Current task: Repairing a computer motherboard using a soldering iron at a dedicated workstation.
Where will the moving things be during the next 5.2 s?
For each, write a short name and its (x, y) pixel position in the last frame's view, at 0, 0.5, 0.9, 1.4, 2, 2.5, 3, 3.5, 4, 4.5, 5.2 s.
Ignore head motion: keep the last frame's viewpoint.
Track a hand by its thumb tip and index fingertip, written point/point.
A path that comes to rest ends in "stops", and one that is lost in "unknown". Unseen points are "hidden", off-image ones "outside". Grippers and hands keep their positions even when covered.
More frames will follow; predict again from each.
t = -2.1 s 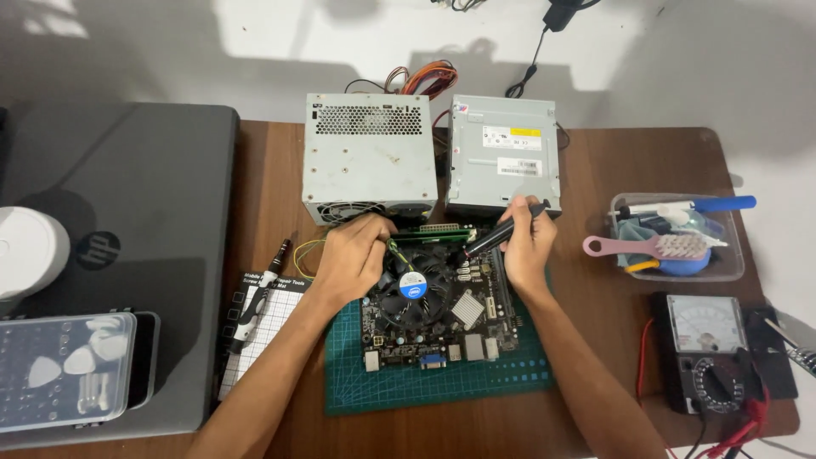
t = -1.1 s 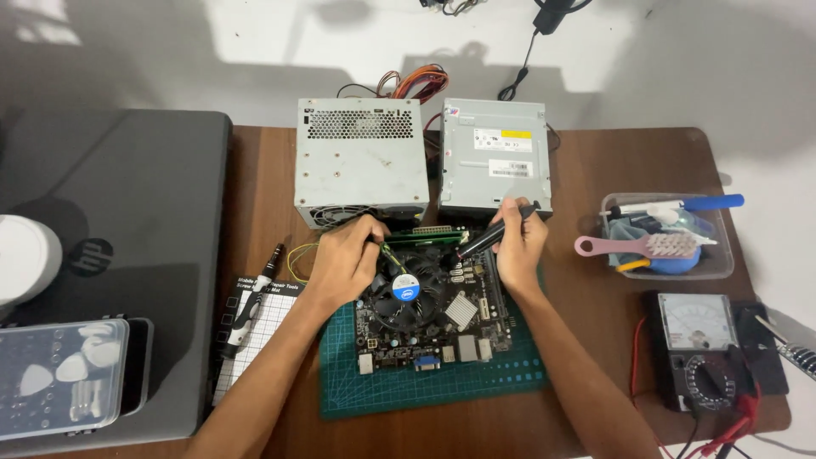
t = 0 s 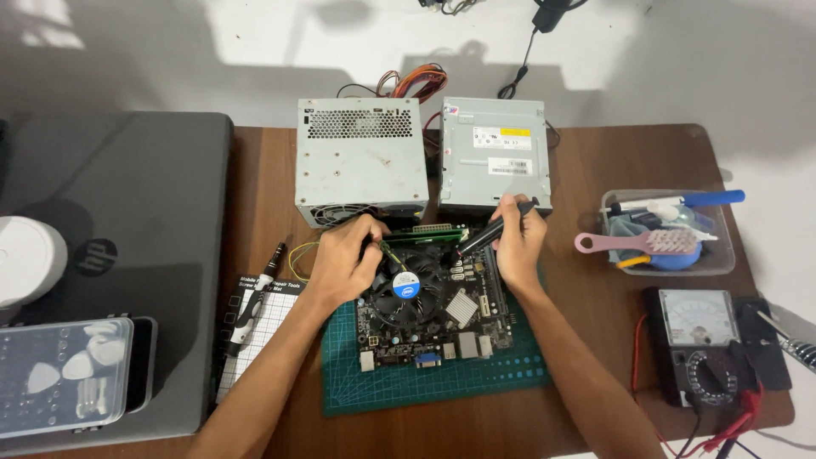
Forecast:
black cleaning brush: (493, 231) (494, 230) (493, 231) (494, 228) (492, 233) (493, 231) (494, 236) (494, 234) (494, 232) (494, 232) (492, 249)
left hand: (372, 234)/(376, 245) (378, 237)/(377, 245) (382, 236)/(378, 247) (381, 234)/(382, 245) (379, 231)/(382, 241) (383, 230)/(378, 249) stops
right hand: (511, 197)/(494, 223) (510, 197)/(495, 223) (509, 199)/(493, 224) (514, 197)/(497, 220) (509, 198)/(495, 225) (513, 194)/(495, 224) (510, 199)/(491, 227) (516, 195)/(497, 224) (515, 197)/(493, 225) (509, 199)/(490, 228) (491, 205)/(484, 243)

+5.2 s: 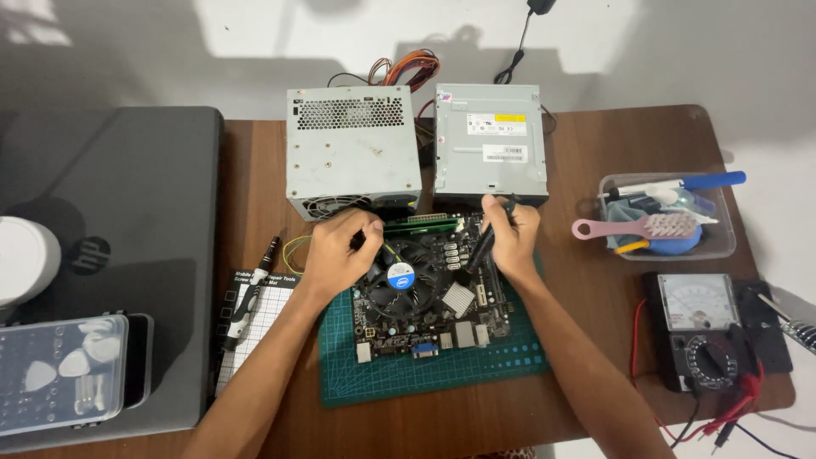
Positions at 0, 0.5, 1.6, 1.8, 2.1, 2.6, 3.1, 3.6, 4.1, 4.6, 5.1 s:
black cleaning brush: (488, 238) (487, 227) (487, 231) (488, 233) (485, 232) (484, 221) (483, 227) (489, 224) (489, 220) (491, 218) (493, 225)
right hand: (487, 193)/(481, 232) (506, 192)/(482, 225) (498, 192)/(483, 228) (499, 192)/(486, 230) (496, 191)/(482, 228) (494, 185)/(475, 218) (496, 185)/(476, 217) (508, 184)/(484, 217) (513, 185)/(480, 210) (520, 183)/(491, 210) (513, 185)/(489, 215)

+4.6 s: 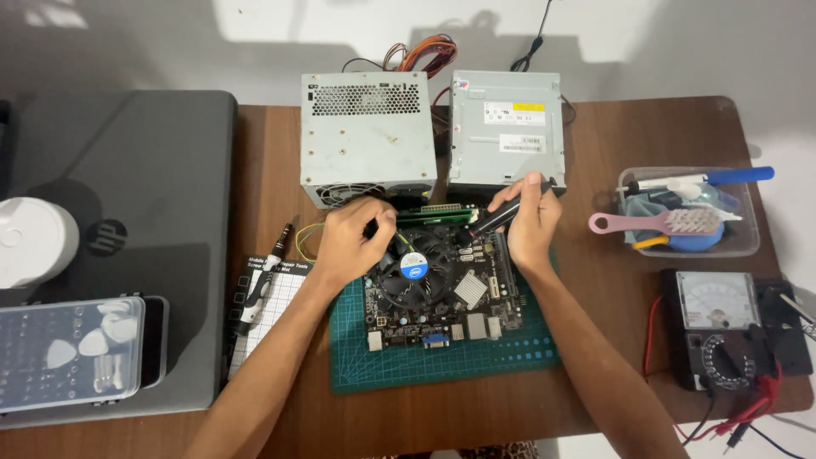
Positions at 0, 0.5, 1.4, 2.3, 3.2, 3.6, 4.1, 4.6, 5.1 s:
right hand: (538, 175)/(506, 201) (530, 177)/(505, 207) (495, 185)/(492, 214) (505, 181)/(494, 209) (505, 185)/(496, 221) (516, 180)/(499, 212) stops

